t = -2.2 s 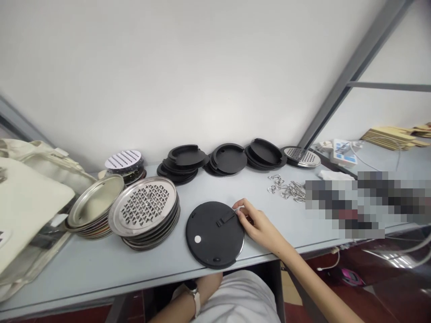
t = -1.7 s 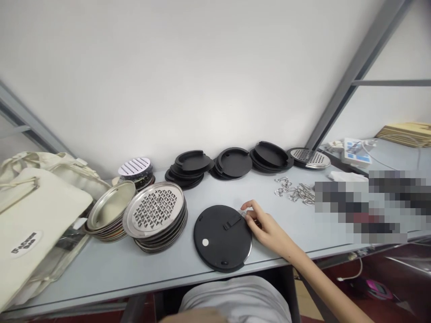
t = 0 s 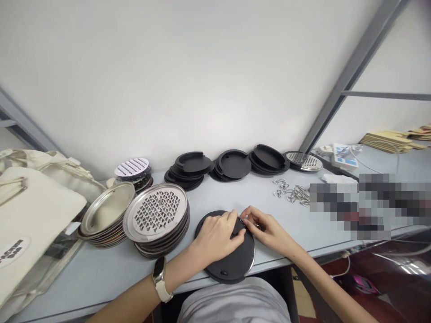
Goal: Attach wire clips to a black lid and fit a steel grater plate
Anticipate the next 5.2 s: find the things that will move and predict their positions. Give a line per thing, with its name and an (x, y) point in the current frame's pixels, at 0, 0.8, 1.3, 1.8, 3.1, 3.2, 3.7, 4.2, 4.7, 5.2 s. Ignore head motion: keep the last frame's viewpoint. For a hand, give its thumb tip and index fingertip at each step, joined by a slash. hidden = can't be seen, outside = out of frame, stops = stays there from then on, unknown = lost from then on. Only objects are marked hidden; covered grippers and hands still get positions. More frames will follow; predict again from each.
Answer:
right hand: (245, 220)/(243, 220) (247, 227)/(245, 222) (247, 228)/(245, 221) (247, 228)/(244, 221) (245, 218)/(249, 216) (245, 218)/(248, 219) (248, 214)/(239, 213) (249, 213)/(243, 207) (247, 212)/(246, 214) (246, 216)/(246, 217)

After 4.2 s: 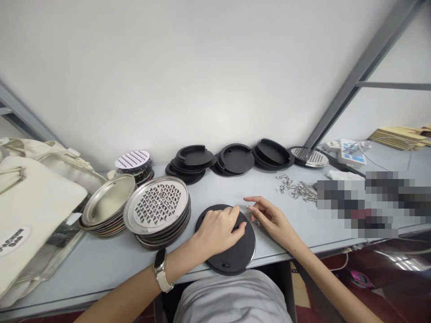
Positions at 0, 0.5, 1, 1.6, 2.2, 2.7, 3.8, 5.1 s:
right hand: (251, 208)/(245, 202) (249, 207)/(248, 209) (248, 211)/(248, 211) (248, 210)/(249, 216) (247, 216)/(242, 215) (248, 222)/(244, 216) (247, 214)/(249, 209) (251, 206)/(249, 203)

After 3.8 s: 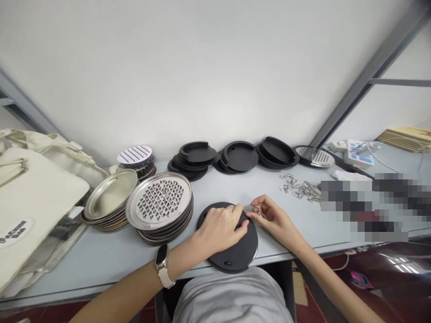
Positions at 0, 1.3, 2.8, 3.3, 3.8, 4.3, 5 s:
small metal wire clip: (257, 210) (250, 203) (246, 210) (247, 213) stops
right hand: (250, 212)/(253, 208) (255, 204)/(252, 201) (247, 210)/(247, 212) (250, 219)/(247, 215) (250, 220)/(248, 214) (251, 221)/(245, 214) (253, 214)/(246, 214)

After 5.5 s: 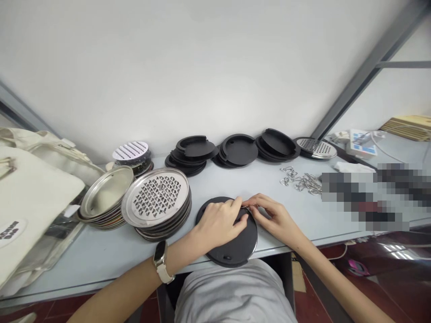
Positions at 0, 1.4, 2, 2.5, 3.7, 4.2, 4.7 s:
right hand: (252, 208)/(242, 207) (250, 207)/(253, 213) (249, 207)/(253, 216) stops

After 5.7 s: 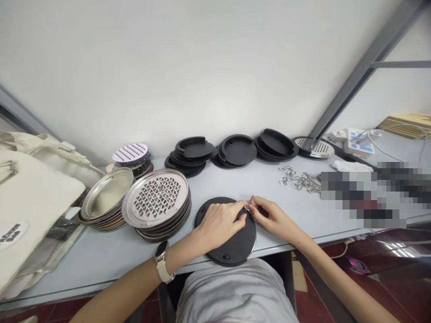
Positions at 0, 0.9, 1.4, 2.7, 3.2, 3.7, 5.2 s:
small metal wire clip: (247, 206) (244, 206) (245, 207) (256, 201) (249, 203) (244, 207) (244, 209)
left hand: (244, 216)/(246, 209) (244, 216)/(242, 207) (244, 216)/(243, 209) (239, 209)/(236, 203) (242, 218)/(238, 213) stops
right hand: (250, 207)/(256, 216) (247, 207)/(253, 218) (247, 208)/(253, 219) (256, 200)/(266, 211) (250, 203)/(259, 214) (246, 206)/(251, 218) (246, 209)/(253, 221)

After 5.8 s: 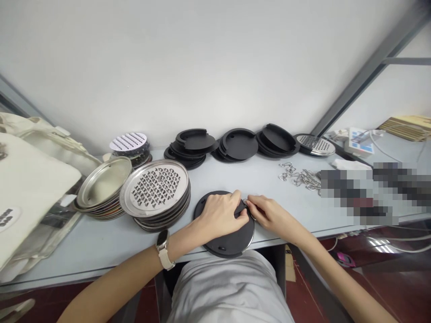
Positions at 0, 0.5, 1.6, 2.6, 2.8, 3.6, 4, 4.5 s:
left hand: (241, 207)/(235, 203) (244, 210)/(239, 206) (245, 211)/(242, 207) (245, 211)/(245, 203) (246, 211)/(246, 203) (243, 210)/(235, 205) (230, 216)/(232, 212) (238, 212)/(231, 212)
right hand: (249, 205)/(259, 216) (249, 202)/(257, 213) (246, 202)/(250, 214) (247, 203)/(246, 213) (247, 204)/(247, 214) (248, 205)/(253, 217) stops

